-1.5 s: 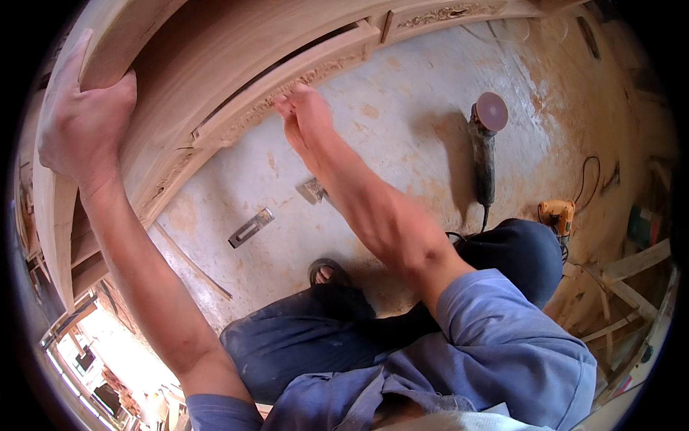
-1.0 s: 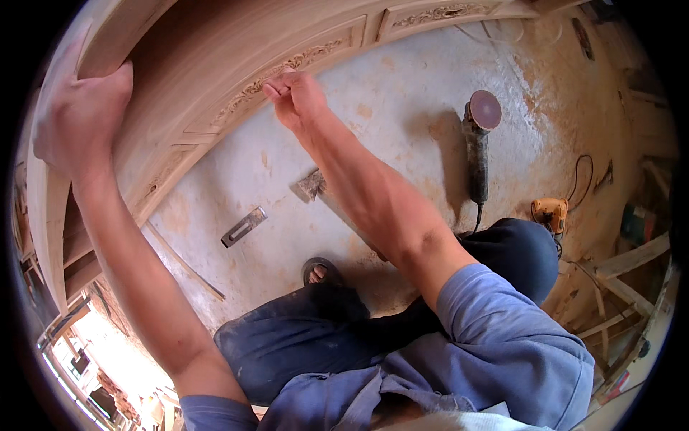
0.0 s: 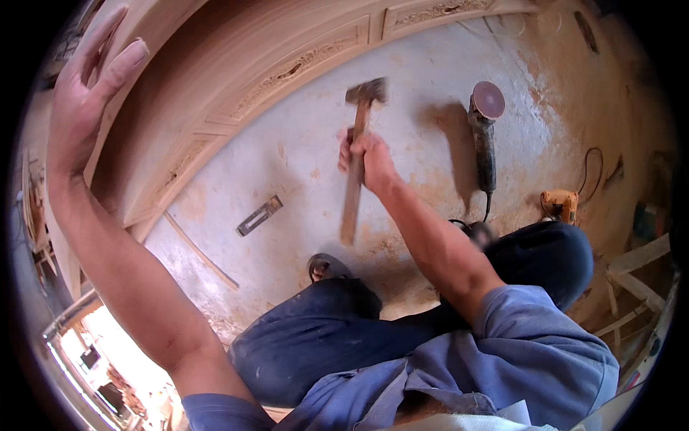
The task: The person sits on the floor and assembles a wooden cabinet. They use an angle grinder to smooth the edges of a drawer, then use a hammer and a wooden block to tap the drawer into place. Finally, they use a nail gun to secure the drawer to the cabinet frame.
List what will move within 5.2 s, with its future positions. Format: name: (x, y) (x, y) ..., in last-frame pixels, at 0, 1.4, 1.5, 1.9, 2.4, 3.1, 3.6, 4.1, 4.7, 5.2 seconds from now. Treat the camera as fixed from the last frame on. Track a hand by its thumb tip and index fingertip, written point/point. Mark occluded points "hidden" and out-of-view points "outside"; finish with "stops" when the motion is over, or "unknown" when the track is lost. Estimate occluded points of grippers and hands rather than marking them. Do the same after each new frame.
wooden-handled hatchet hammer: (358, 140) (337, 82) (332, 89) (340, 98) (316, 76) (394, 131) (419, 184) (431, 186) (444, 188) (444, 188)
small wooden block: hidden hidden hidden hidden hidden hidden hidden hidden (417, 405) (455, 327)
left hand: (140, 56)/(126, 14) outside unknown
right hand: (349, 141)/(350, 140) (347, 75)/(344, 81) (350, 76)/(343, 83) (360, 85)/(353, 90) (326, 60)/(327, 64) (402, 119)/(406, 126) (451, 217)/(445, 214) (449, 191)/(452, 182) (442, 398)/(442, 394) (433, 356)/(439, 352)

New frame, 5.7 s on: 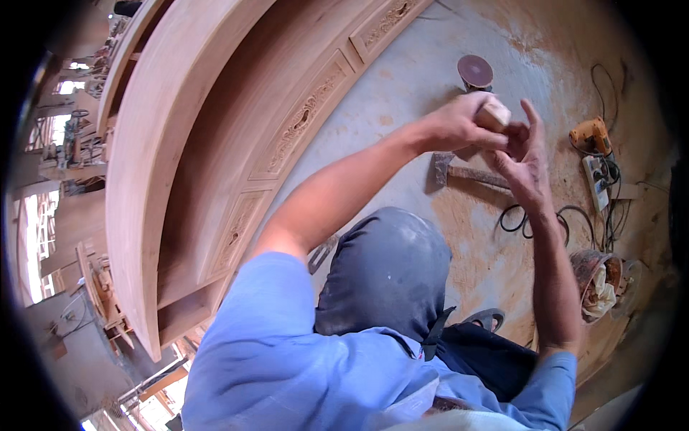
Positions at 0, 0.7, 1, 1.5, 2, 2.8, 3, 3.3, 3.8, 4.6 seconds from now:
wooden-handled hatchet hammer: (470, 175) (461, 185) (446, 140) (378, 136) (376, 132) (420, 145) (423, 156) (403, 149) (389, 133) (443, 158)
small wooden block: (492, 115) (377, 68) (371, 73) (370, 76) (368, 79) (372, 74) stops
left hand: (502, 147)/(503, 122) (383, 73)/(390, 60) (377, 78)/(385, 64) (374, 80)/(382, 65) (374, 80)/(383, 65) (376, 75)/(382, 62) (380, 81)/(387, 68) (376, 78)/(381, 65) stops
right hand: (492, 153)/(513, 112) (463, 194)/(469, 191) (433, 135)/(438, 141) (364, 128)/(369, 133) (367, 129)/(370, 134) (409, 132)/(411, 136) (416, 145)/(417, 148) (391, 144)/(396, 148) (383, 125)/(390, 130) (440, 138)/(435, 143)

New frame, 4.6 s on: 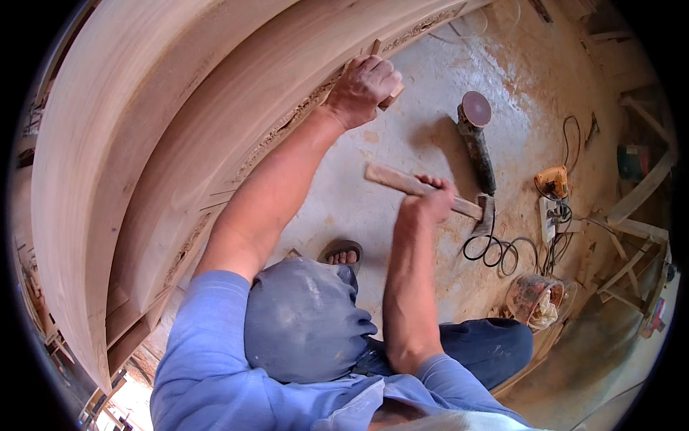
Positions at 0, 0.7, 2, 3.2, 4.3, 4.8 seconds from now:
wooden-handled hatchet hammer: (436, 196) (383, 162) (398, 226) stops
small wooden block: (390, 95) (385, 96) (379, 148) (379, 148) (350, 148) (359, 150)
left hand: (384, 92)/(398, 79) (376, 90)/(394, 79) (326, 194)/(318, 171) (289, 234)/(280, 219) (270, 209)/(257, 189) outside
right hand: (432, 172)/(427, 177) (359, 160)/(362, 167) (316, 118)/(311, 120) (304, 128)/(303, 118) (351, 153)/(346, 141) (405, 141)/(399, 130)

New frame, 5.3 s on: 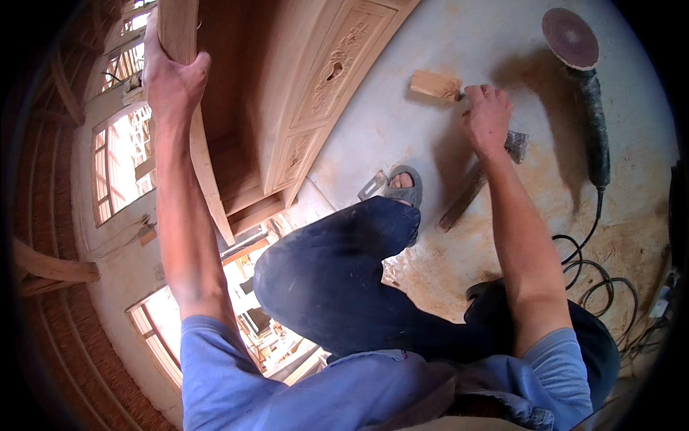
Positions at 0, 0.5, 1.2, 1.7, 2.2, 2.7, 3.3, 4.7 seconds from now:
wooden-handled hatchet hammer: (481, 178) (481, 178) (482, 179) (483, 179) (442, 146) (383, 106) (381, 103) (413, 130)
small wooden block: (435, 85) (435, 85) (467, 72) (418, 33) (416, 21) (417, 28) stops
left hand: (201, 47)/(160, 14) (199, 43)/(157, 14) (460, 89)/(471, 76) (444, 55)/(445, 44) (411, 24)/(416, 11) (406, 26)/(409, 13) stops
right hand: (474, 112)/(471, 91) (472, 112)/(471, 97) (488, 162)/(511, 151) (489, 157)/(492, 158) (453, 123)/(451, 131) (386, 85)/(396, 94) (411, 94)/(408, 107) (433, 113)/(442, 120)

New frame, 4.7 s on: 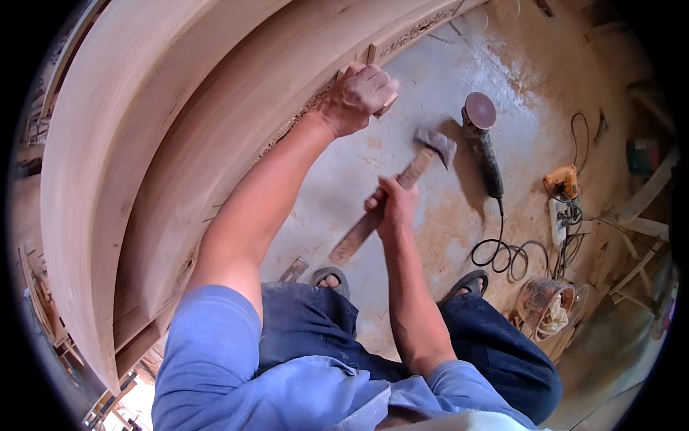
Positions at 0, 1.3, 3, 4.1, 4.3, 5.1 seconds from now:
wooden-handled hatchet hammer: (396, 191) (407, 238) stops
small wooden block: (384, 102) (330, 209) stops
wide carved wooden drawer: (289, 124) (279, 137) (217, 86) stops
long wooden cabinet: (199, 86) (199, 86) (204, 104) (202, 99) (180, 78) (176, 46)
left hand: (378, 102)/(397, 89) (231, 184)/(213, 147) (113, 251)/(80, 221) (53, 190)/(33, 181) unknown
right hand: (381, 180)/(388, 185) (300, 122)/(308, 120) outside unknown

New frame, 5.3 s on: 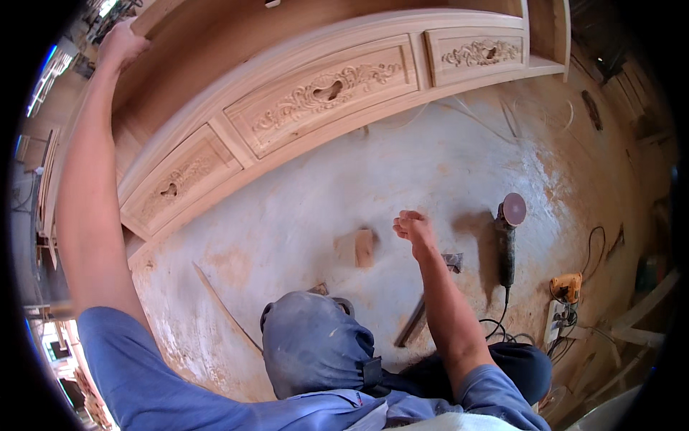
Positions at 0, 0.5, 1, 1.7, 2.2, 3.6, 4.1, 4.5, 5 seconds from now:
wooden-handled hatchet hammer: (424, 304) (424, 304) (424, 304) (424, 304) (424, 304) (432, 293) (475, 214) (475, 164) (438, 207)
wide carved wooden drawer: (325, 94) (325, 94) (325, 94) (325, 94) (325, 94) (370, 192) (373, 190) (373, 190) (366, 189)
long wooden cabinet: (291, 43) (275, 47) (208, 88) (280, 57) (293, 68) (298, 128) stops
left hand: (146, 40)/(146, 23) (143, 44)/(142, 30) (138, 37)/(130, 24) (148, 49)/(140, 37) (135, 74)/(135, 48) (337, 238)/(348, 210) (357, 223)/(362, 191) (360, 223)/(359, 192) (346, 225)/(342, 203)
right hand: (400, 220)/(399, 215) (410, 237)/(411, 232) (423, 249)/(425, 240) (417, 233)/(417, 228) (372, 157)/(369, 147) (441, 274)/(449, 274) (469, 208)/(475, 208) (469, 170)/(481, 167) (426, 216)/(438, 210)

